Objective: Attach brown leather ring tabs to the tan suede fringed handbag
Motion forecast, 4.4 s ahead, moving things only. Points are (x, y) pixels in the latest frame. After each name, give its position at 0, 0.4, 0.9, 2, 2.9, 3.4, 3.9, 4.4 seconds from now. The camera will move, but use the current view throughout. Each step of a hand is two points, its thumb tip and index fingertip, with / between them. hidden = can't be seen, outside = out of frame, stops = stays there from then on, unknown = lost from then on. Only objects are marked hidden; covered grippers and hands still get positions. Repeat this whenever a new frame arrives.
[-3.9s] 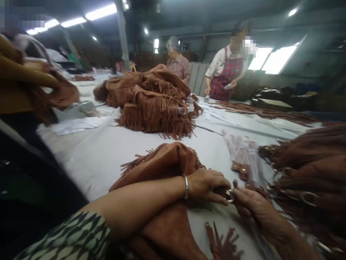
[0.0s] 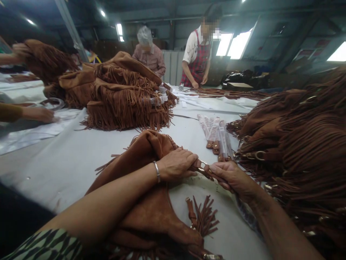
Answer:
tan suede fringed handbag: (144, 199) (143, 198) (145, 199) (143, 185) (134, 197) stops
plastic-wrapped brown leather strap with end tabs: (240, 202) (238, 205) (237, 205) (242, 192) (283, 252) outside (229, 237) outside
left hand: (198, 173)/(196, 161) (201, 175)/(198, 162) (201, 177)/(191, 165) (208, 155)/(203, 151) unknown
right hand: (208, 164)/(214, 177) (205, 165)/(210, 178) (202, 169)/(211, 181) (217, 164)/(215, 165) (258, 225)/(265, 231) (227, 217)/(239, 232) (219, 223)/(222, 231) outside

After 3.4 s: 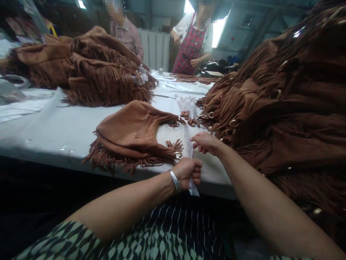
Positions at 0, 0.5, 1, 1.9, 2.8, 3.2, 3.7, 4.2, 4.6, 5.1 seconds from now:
tan suede fringed handbag: (131, 132) (131, 132) (131, 132) (131, 132) (136, 124) (135, 119) (134, 117) (133, 118) stops
plastic-wrapped brown leather strap with end tabs: (189, 153) (186, 144) (185, 148) (193, 139) (191, 129) (183, 120) (176, 119) (176, 120) (176, 121) (172, 124)
left hand: (202, 164)/(198, 163) (197, 157)/(193, 152) unknown
right hand: (187, 139)/(192, 143) (183, 142)/(184, 145) (186, 174)/(179, 178) (199, 152)/(192, 152) (186, 128)/(186, 136) (179, 121)/(180, 128) (169, 122)/(175, 130) (170, 125)/(174, 134) (172, 126)/(173, 132) (170, 129)/(172, 136)

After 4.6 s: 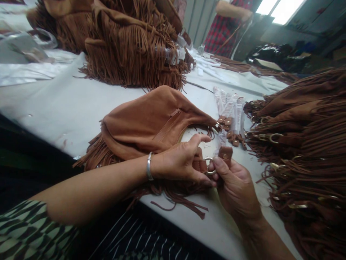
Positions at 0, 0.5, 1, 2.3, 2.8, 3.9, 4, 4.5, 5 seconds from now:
tan suede fringed handbag: (148, 126) (147, 129) (145, 129) (146, 130) (142, 130) (148, 128) stops
plastic-wrapped brown leather strap with end tabs: (223, 152) (216, 158) (216, 159) (222, 163) (226, 161) (233, 159) (233, 159) (231, 160) (231, 161)
left hand: (211, 187)/(213, 143) (203, 190)/(217, 145) (204, 189)/(218, 148) (205, 195)/(212, 156) (208, 185)/(217, 168) (208, 184)/(207, 167) (208, 185)/(207, 167) (209, 190)/(204, 172) (208, 192)/(204, 174)
right hand: (214, 161)/(211, 170) (209, 168)/(208, 180) (209, 160)/(208, 175) (208, 167)/(210, 179) (230, 161)/(219, 173) (222, 165)/(222, 181) (223, 164)/(223, 180) (220, 167)/(222, 185) (220, 172)/(223, 189)

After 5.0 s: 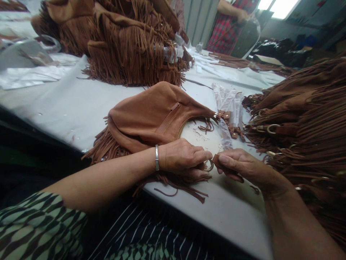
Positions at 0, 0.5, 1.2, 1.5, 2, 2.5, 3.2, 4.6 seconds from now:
plastic-wrapped brown leather strap with end tabs: (228, 147) (227, 147) (221, 149) (218, 147) (219, 146) (219, 146) (220, 146) (228, 146)
left hand: (208, 176)/(204, 161) (210, 178)/(205, 162) (208, 176)/(204, 163) (210, 174)/(205, 160) (210, 174)/(204, 161) (208, 170)/(207, 157) (209, 174)/(203, 161) (210, 168)/(201, 155)

